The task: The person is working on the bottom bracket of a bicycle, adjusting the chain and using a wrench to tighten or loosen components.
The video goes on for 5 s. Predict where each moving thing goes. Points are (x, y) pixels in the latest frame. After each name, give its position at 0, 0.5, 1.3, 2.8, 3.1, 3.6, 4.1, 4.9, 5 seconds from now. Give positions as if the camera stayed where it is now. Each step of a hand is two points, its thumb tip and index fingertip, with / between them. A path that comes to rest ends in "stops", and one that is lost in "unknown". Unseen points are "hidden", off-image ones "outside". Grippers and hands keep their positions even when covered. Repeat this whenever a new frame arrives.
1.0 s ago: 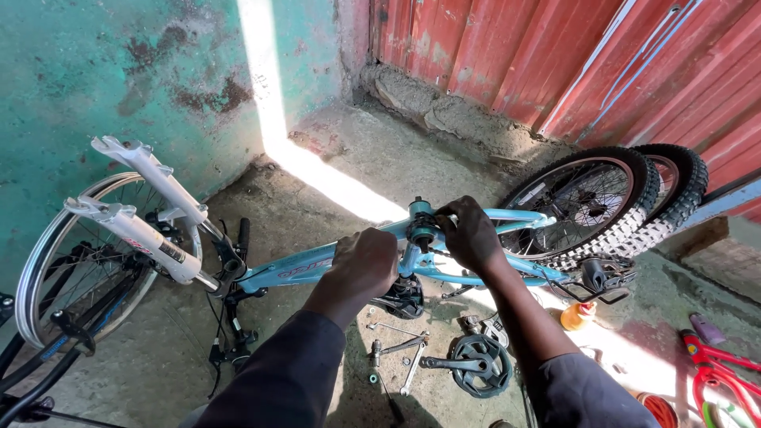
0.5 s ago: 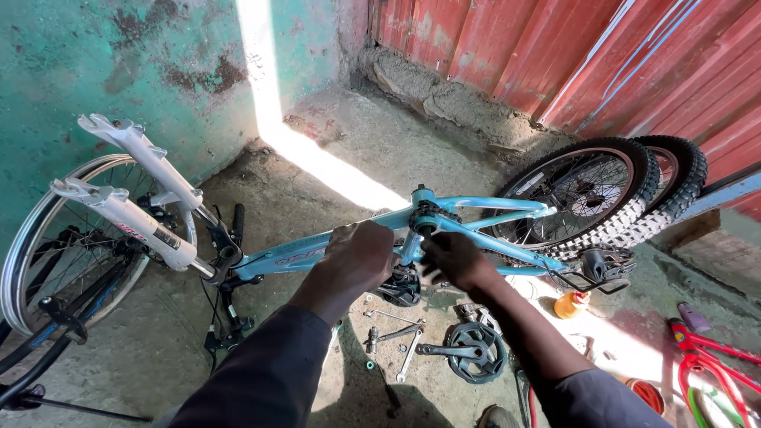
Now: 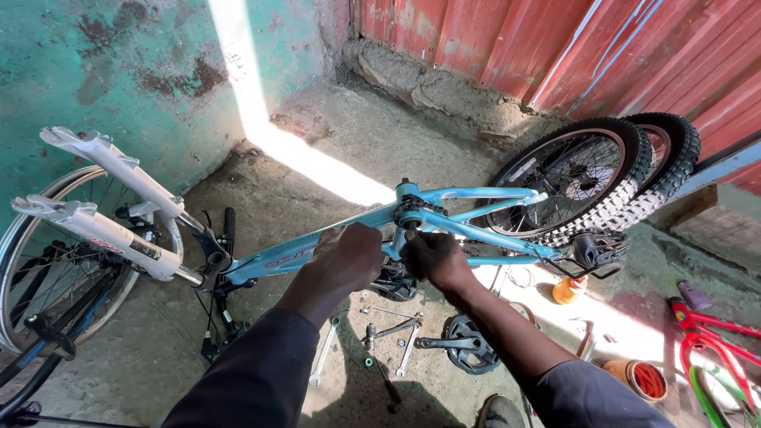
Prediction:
bicycle chain: (423, 209) (438, 237) (442, 237) (405, 217) stops
large long-handled adjustable wrench: (498, 281) (498, 281) (498, 281) (499, 275) (492, 274) (486, 294) (388, 265) (514, 273) (509, 277)
left hand: (376, 253)/(366, 252) (365, 253)/(356, 244) (373, 246)/(362, 220) (374, 248)/(359, 206) (374, 252)/(359, 207) (378, 245)/(358, 197) (276, 165)/(274, 178) (400, 253)/(418, 260) (388, 232)/(409, 241)
right hand: (412, 234)/(408, 248) (451, 237)/(461, 244) (445, 231)/(457, 217) (480, 291)/(501, 295) (477, 287)/(492, 296) (471, 306)/(480, 307) (435, 303)/(429, 294) (435, 290)/(419, 275) (422, 280)/(404, 270)

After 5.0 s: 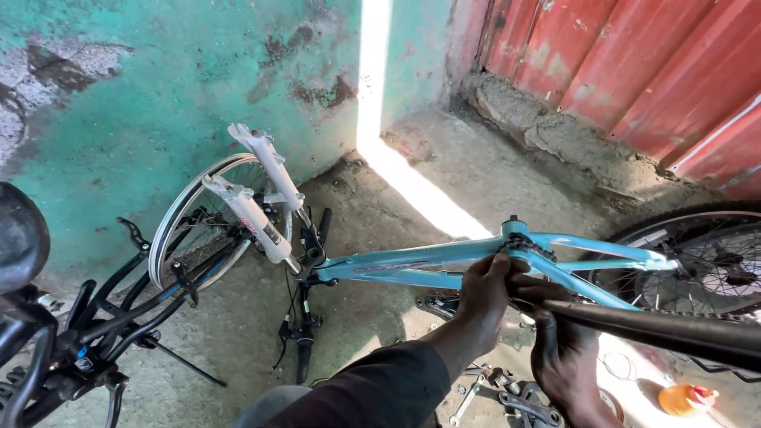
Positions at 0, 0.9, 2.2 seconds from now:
large long-handled adjustable wrench: (636, 325) (605, 323) (591, 323)
left hand: (503, 259)/(523, 271) (514, 241)/(535, 270) (523, 264)/(543, 283)
right hand: (537, 308)/(519, 295) (549, 291)/(535, 280) (557, 321)/(540, 300)

